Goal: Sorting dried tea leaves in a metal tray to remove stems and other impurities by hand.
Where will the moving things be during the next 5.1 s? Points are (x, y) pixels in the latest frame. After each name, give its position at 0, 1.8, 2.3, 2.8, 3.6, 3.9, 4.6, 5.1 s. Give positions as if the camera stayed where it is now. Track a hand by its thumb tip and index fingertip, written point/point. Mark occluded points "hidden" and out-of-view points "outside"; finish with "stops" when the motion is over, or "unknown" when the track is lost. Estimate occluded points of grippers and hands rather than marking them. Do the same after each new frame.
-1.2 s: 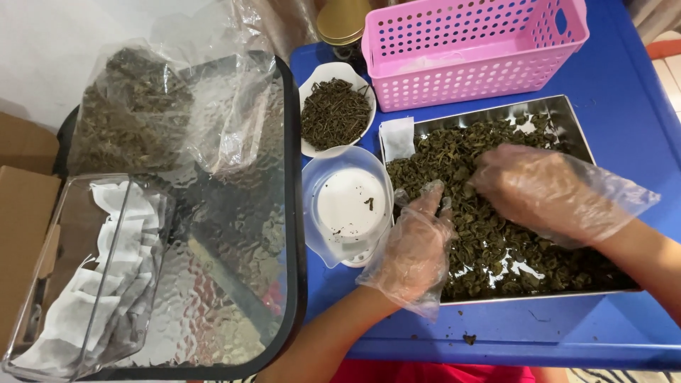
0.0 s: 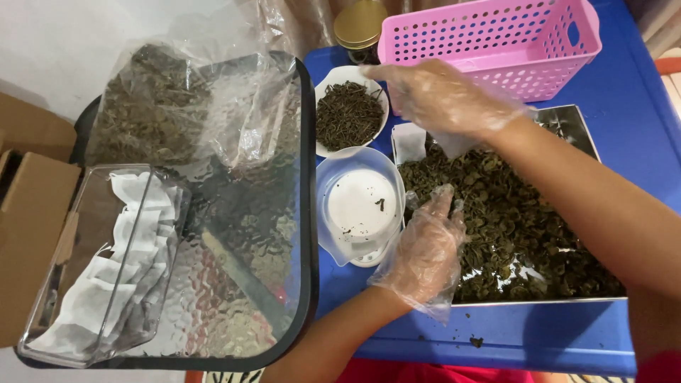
pile of dried green tea leaves: (507, 226) (509, 198) (512, 205) (498, 214) (511, 192) (502, 238) stops
left hand: (451, 227)/(452, 194) (443, 191)/(449, 171) (442, 187)/(448, 171) (437, 188)/(449, 168) (450, 196)/(460, 173) (456, 200)/(465, 179) (471, 214)/(474, 219) (477, 219)/(478, 224)
right hand: (402, 95)/(367, 76) (492, 229)/(451, 236) (489, 267)/(436, 261) (560, 207)/(495, 187) (500, 208)/(486, 202) (476, 228)/(459, 224) (489, 214)/(477, 201) (491, 223)/(482, 208)

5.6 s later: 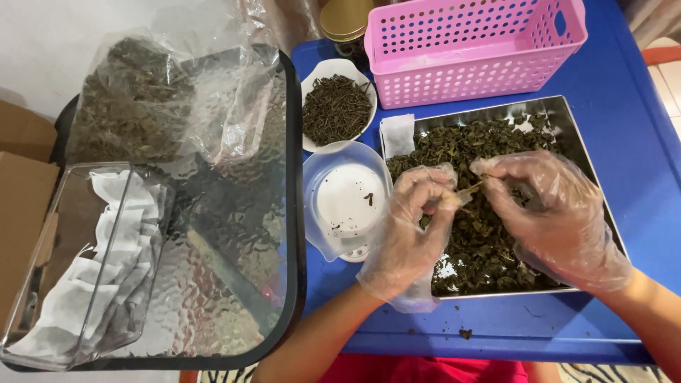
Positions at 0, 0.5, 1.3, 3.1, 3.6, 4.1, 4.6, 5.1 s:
pile of dried green tea leaves: (484, 218) (484, 218) (484, 218) (493, 211) (486, 208) (487, 203) stops
left hand: (454, 202)/(454, 213) (461, 208)/(460, 211) (453, 206)/(449, 208) (461, 220)/(463, 196) (386, 250)/(427, 184) (431, 216)/(442, 188) (436, 191)/(446, 184) (434, 205)/(448, 174)
right hand: (488, 177)/(491, 171) (468, 206)/(468, 188) (478, 199)/(481, 185) (504, 213)/(483, 146) (525, 206)/(504, 164) (524, 250)/(500, 246) (512, 220)/(508, 201) (497, 234)/(480, 208)

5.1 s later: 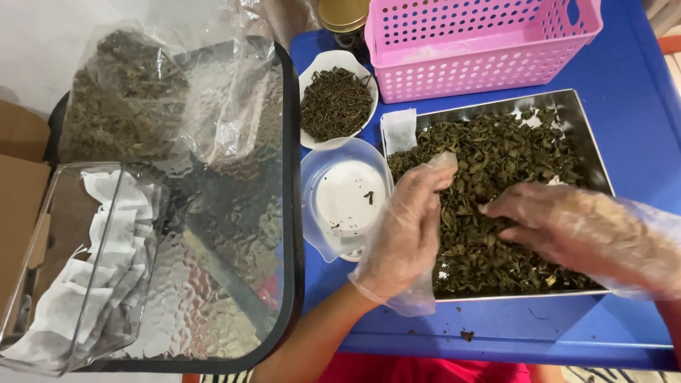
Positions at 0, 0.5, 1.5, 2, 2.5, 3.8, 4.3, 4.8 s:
pile of dried green tea leaves: (490, 197) (488, 180) (474, 228) (497, 201) (472, 230) (491, 220) (478, 220) (477, 229)
left hand: (437, 204)/(453, 172) (414, 181)/(425, 151) (396, 175)/(400, 141) (400, 171)/(405, 142) (393, 179)/(399, 151) (406, 183)/(414, 160) (410, 179)/(418, 156) (410, 176)/(420, 154)
right hand: (503, 233)/(485, 205) (494, 242)/(465, 198) (477, 223)/(452, 192) (480, 244)/(437, 243) (474, 269)/(445, 184) (496, 185)/(480, 163) (505, 184)/(469, 178) (512, 196)/(481, 183)

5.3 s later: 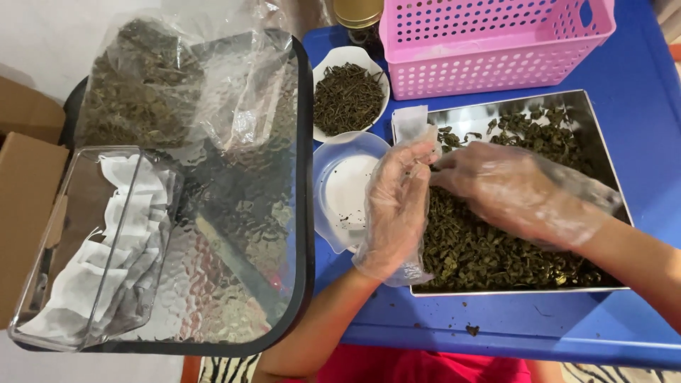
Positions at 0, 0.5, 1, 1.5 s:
right hand: (488, 160)/(448, 164) (462, 173)/(457, 168) (470, 174)/(458, 167) (452, 194)/(448, 198)

